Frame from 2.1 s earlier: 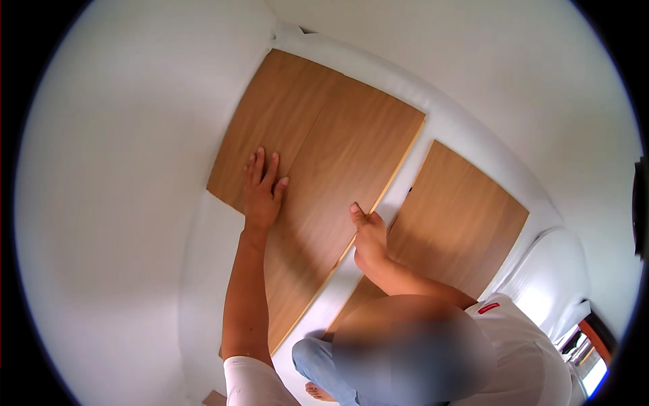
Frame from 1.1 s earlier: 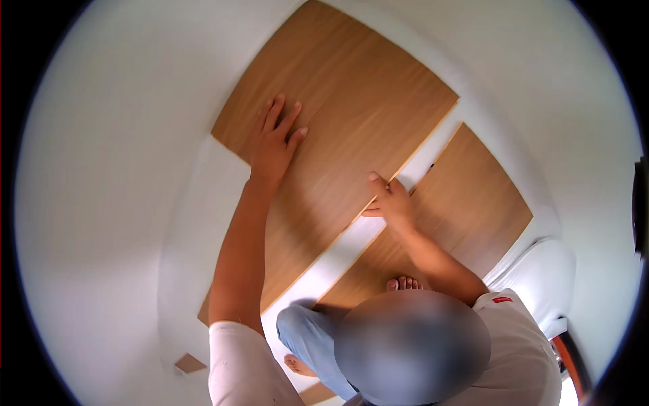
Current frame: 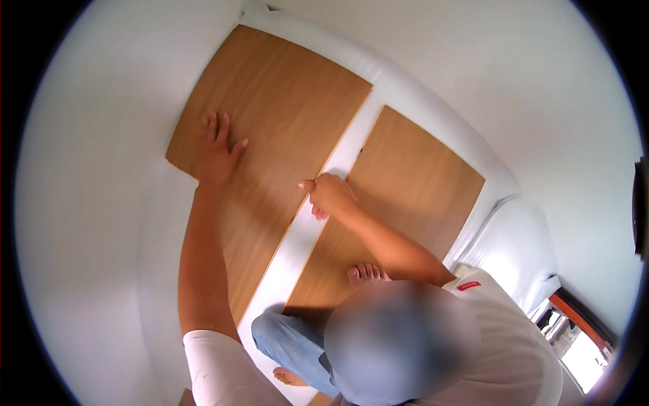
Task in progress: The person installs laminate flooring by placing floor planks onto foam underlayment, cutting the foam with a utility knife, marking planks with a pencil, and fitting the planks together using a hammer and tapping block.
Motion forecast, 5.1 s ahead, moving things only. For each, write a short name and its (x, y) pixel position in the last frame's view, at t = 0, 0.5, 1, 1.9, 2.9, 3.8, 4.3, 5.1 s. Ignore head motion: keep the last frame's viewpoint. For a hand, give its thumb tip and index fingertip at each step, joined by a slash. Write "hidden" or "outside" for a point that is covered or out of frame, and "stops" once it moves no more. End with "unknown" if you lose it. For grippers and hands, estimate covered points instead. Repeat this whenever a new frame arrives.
short L-shaped laminate plank section: (380, 208) (380, 208) (365, 213) (344, 210) (339, 213) (337, 218) stops
left hand: (247, 143)/(229, 116) (246, 343)/(239, 336) (301, 344)/(296, 340) (278, 335)/(278, 338) (268, 328)/(270, 328) (264, 329)/(266, 331) stops
right hand: (303, 183)/(314, 202) (397, 198)/(397, 206) (435, 220)/(438, 220) (430, 241)/(435, 238) (436, 240)/(433, 237) (447, 242)/(440, 246) stops

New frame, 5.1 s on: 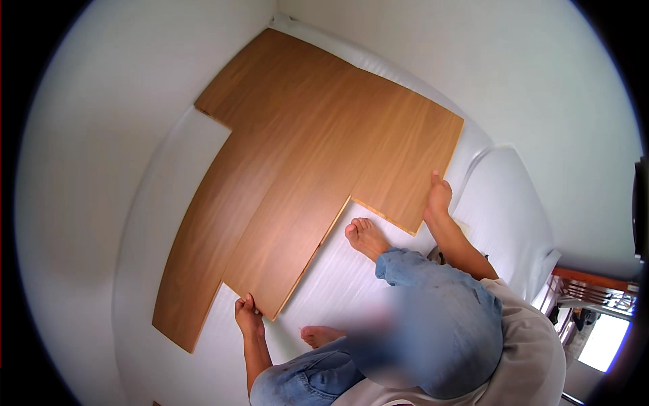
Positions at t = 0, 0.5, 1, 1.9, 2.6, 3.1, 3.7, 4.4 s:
short L-shaped laminate plank section: (331, 174) (331, 175) (326, 180) (323, 184) (323, 182) (324, 179) (333, 182) (331, 194)
left hand: (246, 293)/(248, 297) (246, 294)/(248, 298) (236, 283)/(227, 289) (208, 215)/(187, 204) (205, 217)/(185, 205) (206, 216)/(186, 204) (208, 213)/(187, 202) (255, 136)/(242, 116)
right hand: (434, 172)/(430, 181) (433, 172)/(428, 180) (428, 175)/(422, 179) (319, 233)/(327, 245) (322, 227)/(329, 241) (323, 221)/(329, 237) (421, 168)/(426, 184) (421, 165)/(422, 178)

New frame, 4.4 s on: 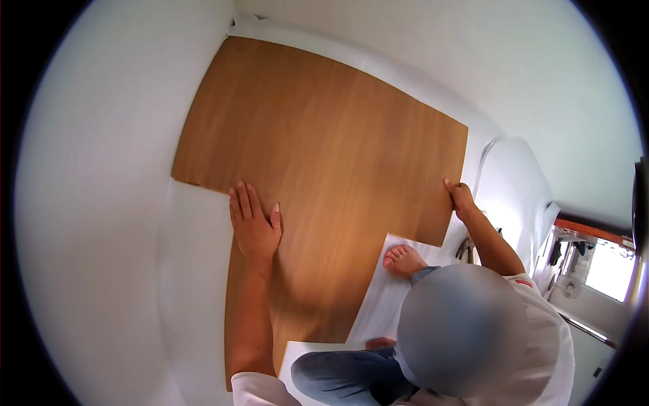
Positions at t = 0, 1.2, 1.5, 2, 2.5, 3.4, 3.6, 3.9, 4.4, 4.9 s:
short L-shaped laminate plank section: (358, 218) (351, 220) (349, 203) (352, 206) (352, 206) (354, 203) (354, 203) (355, 203) (353, 204) (351, 213)
left hand: (274, 205)/(248, 185) (274, 208)/(249, 187) (268, 220)/(241, 207) (252, 268)/(228, 272) (253, 268)/(228, 271) (254, 266)/(231, 274) (254, 266)/(231, 274) (257, 266)/(234, 273) (253, 267)/(231, 271) (247, 304)/(223, 301)
right hand: (445, 178)/(443, 185) (439, 180)/(448, 192) (440, 181)/(449, 193) (444, 182)/(449, 192) (445, 180)/(450, 192) (445, 175)/(450, 187) (445, 175)/(450, 186) (447, 177)/(450, 187) (453, 144)/(459, 143) (452, 123)/(457, 119)

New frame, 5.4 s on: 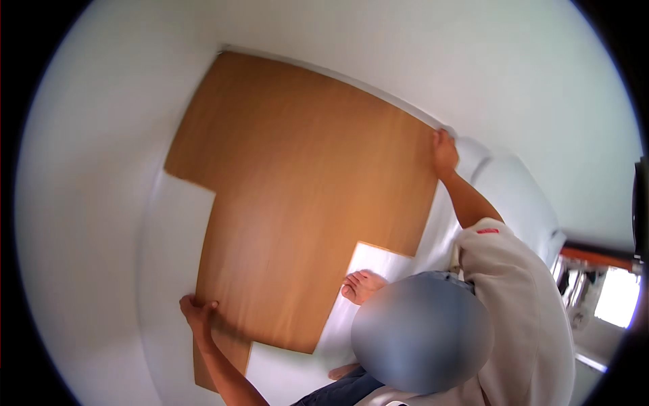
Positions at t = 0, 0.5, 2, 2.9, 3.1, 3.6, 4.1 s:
left hand: (213, 305)/(196, 299) (215, 305)/(194, 300) (215, 304)/(193, 298) (215, 304)/(192, 298) (216, 304)/(192, 299) outside outside
right hand: (435, 133)/(440, 131) (438, 133)/(440, 130) (438, 137)/(440, 129) (354, 206)/(348, 188) (353, 206)/(348, 187) (343, 242)/(340, 233) (514, 322)/(511, 325)

